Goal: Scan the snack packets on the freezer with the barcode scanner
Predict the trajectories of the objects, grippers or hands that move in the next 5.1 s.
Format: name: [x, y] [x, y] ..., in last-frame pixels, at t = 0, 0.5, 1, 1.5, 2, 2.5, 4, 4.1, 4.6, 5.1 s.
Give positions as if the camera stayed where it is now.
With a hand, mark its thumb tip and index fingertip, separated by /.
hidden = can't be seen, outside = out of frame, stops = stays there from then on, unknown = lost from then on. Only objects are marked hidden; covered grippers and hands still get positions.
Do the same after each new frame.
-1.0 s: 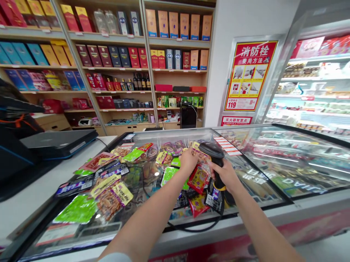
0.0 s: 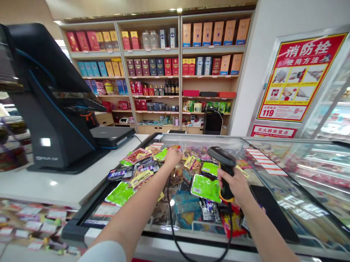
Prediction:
black barcode scanner: [225, 164] [204, 163] [204, 164] [188, 171] [181, 176] [182, 176] [235, 166] [243, 166] [260, 175] [237, 175]
red snack packet: [177, 147] [176, 148] [170, 148] [157, 156] [155, 155] [156, 156] [207, 151] [215, 153] [236, 169] [241, 173]
left hand: [184, 154]/[181, 153] [178, 152]/[174, 148] [171, 147]/[168, 147] [158, 156]/[157, 155] [154, 156]/[155, 156] [156, 157]/[156, 156] [205, 151]/[205, 151] [213, 153]/[212, 153] [230, 163]/[225, 161] [198, 162]/[194, 158]
right hand: [214, 169]/[219, 178] [196, 169]/[201, 174] [196, 171]/[202, 175] [183, 182]/[189, 180] [176, 189]/[178, 184] [178, 188]/[179, 183] [225, 173]/[232, 177] [233, 172]/[240, 177] [250, 179]/[256, 184] [229, 180]/[231, 181]

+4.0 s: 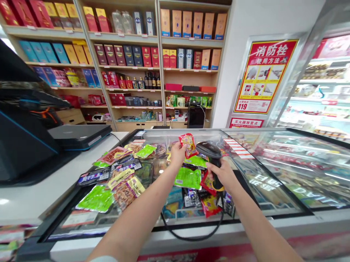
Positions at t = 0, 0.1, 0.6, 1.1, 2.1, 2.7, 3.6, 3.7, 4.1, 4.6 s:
black barcode scanner: [212, 156] [219, 155] [232, 161] [214, 164] [163, 166] [165, 168] [162, 173] [162, 172] [163, 171] [171, 164]
red snack packet: [188, 145] [195, 146] [215, 158] [218, 162] stops
clear snack packet with yellow label: [128, 192] [128, 192] [128, 192] [128, 192] [128, 175] [131, 154] [133, 156] [134, 156] [136, 157] [163, 152]
left hand: [187, 145]/[186, 145] [194, 146]/[193, 147] [210, 154]/[205, 152] [180, 156]/[177, 153] [134, 173]/[132, 171] [136, 158]/[135, 155] stops
right hand: [204, 163]/[210, 166] [210, 162]/[216, 165] [224, 166]/[229, 170] [207, 170]/[209, 170] [154, 177]/[163, 178] [160, 181]/[167, 179] [158, 186]/[163, 183] [157, 186]/[163, 183] [157, 183]/[164, 181] [164, 174]/[170, 173]

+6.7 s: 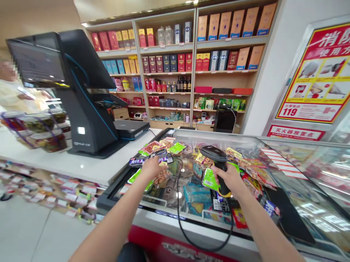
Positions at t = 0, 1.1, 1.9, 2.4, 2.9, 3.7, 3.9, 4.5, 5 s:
black barcode scanner: [217, 161] [194, 161] [191, 169] [192, 169] [192, 168] [227, 163] [247, 165] [262, 173] [227, 163]
clear snack packet with yellow label: [161, 173] [170, 153] [169, 151] [169, 151] [168, 151] [208, 149] [224, 150] [233, 156] [233, 156]
left hand: [166, 167]/[159, 162] [173, 155]/[169, 150] [169, 151]/[167, 149] [168, 151]/[165, 150] [168, 151]/[165, 150] [212, 148]/[208, 146] [227, 150]/[222, 149] [229, 155]/[224, 147] [186, 147]/[184, 146]
right hand: [209, 167]/[215, 171] [189, 170]/[194, 171] [188, 180]/[190, 178] [189, 179]/[191, 177] [189, 178]/[191, 176] [220, 172]/[226, 173] [238, 171]/[243, 174] [253, 176]/[258, 181] [219, 170]/[225, 177]

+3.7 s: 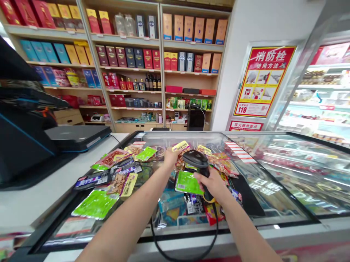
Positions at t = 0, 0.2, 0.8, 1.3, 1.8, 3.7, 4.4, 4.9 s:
black barcode scanner: [199, 164] [215, 162] [228, 168] [198, 164] [170, 168] [161, 176] [162, 174] [182, 162]
clear snack packet with yellow label: [181, 151] [196, 150] [204, 154] stops
clear snack packet with yellow label: [123, 184] [123, 184] [123, 184] [123, 184] [123, 188] [128, 158] [129, 158] [154, 149]
left hand: [185, 149]/[180, 148] [199, 149]/[194, 149] [201, 154]/[196, 147] [157, 152]/[155, 152] [121, 192]/[131, 172] [132, 160]/[130, 157] [132, 161]/[131, 158] [154, 151]/[153, 148]
right hand: [192, 175]/[198, 174] [209, 170]/[213, 172] [221, 172]/[225, 175] [191, 173]/[197, 179] [162, 180]/[171, 179] [157, 189]/[161, 186] [157, 186]/[163, 183] [175, 172]/[180, 173]

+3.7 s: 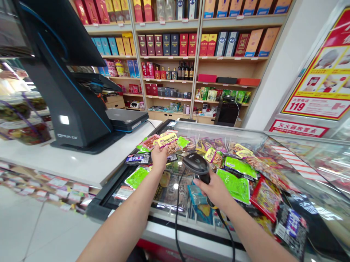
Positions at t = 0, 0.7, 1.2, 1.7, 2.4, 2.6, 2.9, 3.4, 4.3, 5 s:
black barcode scanner: [199, 167] [200, 166] [225, 158] [277, 161] [298, 173] [293, 174] [270, 170] [231, 167] [216, 165] [210, 175]
clear snack packet with yellow label: [168, 143] [168, 143] [192, 138] [234, 142] [248, 154] [244, 152] stops
bright green snack packet: [138, 178] [138, 178] [138, 178] [138, 178] [138, 178] [138, 178] [138, 178] [148, 181] [168, 155] [184, 153]
left hand: [168, 146]/[166, 142] [169, 146]/[167, 143] [191, 140]/[189, 137] [233, 143]/[230, 140] [239, 150]/[236, 142] [238, 149]/[235, 143] [203, 155]/[202, 152] [153, 182]/[141, 172] [168, 147]/[165, 147] [180, 145]/[178, 149]
right hand: [195, 180]/[197, 177] [195, 177]/[200, 175] [218, 167]/[222, 169] [266, 168]/[271, 172] [284, 177]/[291, 184] [278, 178]/[286, 184] [259, 177]/[264, 182] [222, 176]/[228, 179] [210, 175]/[215, 175] [208, 189]/[207, 181]

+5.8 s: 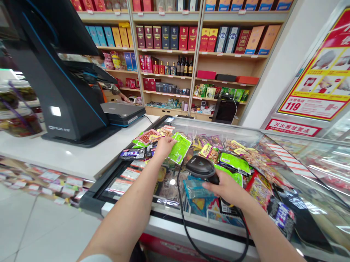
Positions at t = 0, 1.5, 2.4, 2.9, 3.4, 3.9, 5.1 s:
black barcode scanner: [204, 170] [294, 169] [272, 169] [230, 162] [211, 157] [201, 160] [199, 161]
bright green snack packet: [179, 148] [250, 150] [251, 153] stops
black and purple snack packet: [153, 151] [153, 151] [153, 151] [161, 152] [171, 147] [170, 141] [167, 140]
left hand: [178, 141]/[173, 146] [238, 143]/[238, 147] [210, 144]/[208, 141] [160, 156]/[153, 146] [167, 142]/[165, 141] [168, 139]/[167, 139] [165, 139]/[163, 141]
right hand: [203, 185]/[203, 179] [285, 177]/[284, 178] [263, 175]/[266, 183] [222, 172]/[228, 175] [204, 166]/[210, 167] [195, 171]/[198, 168] [195, 171]/[198, 169]

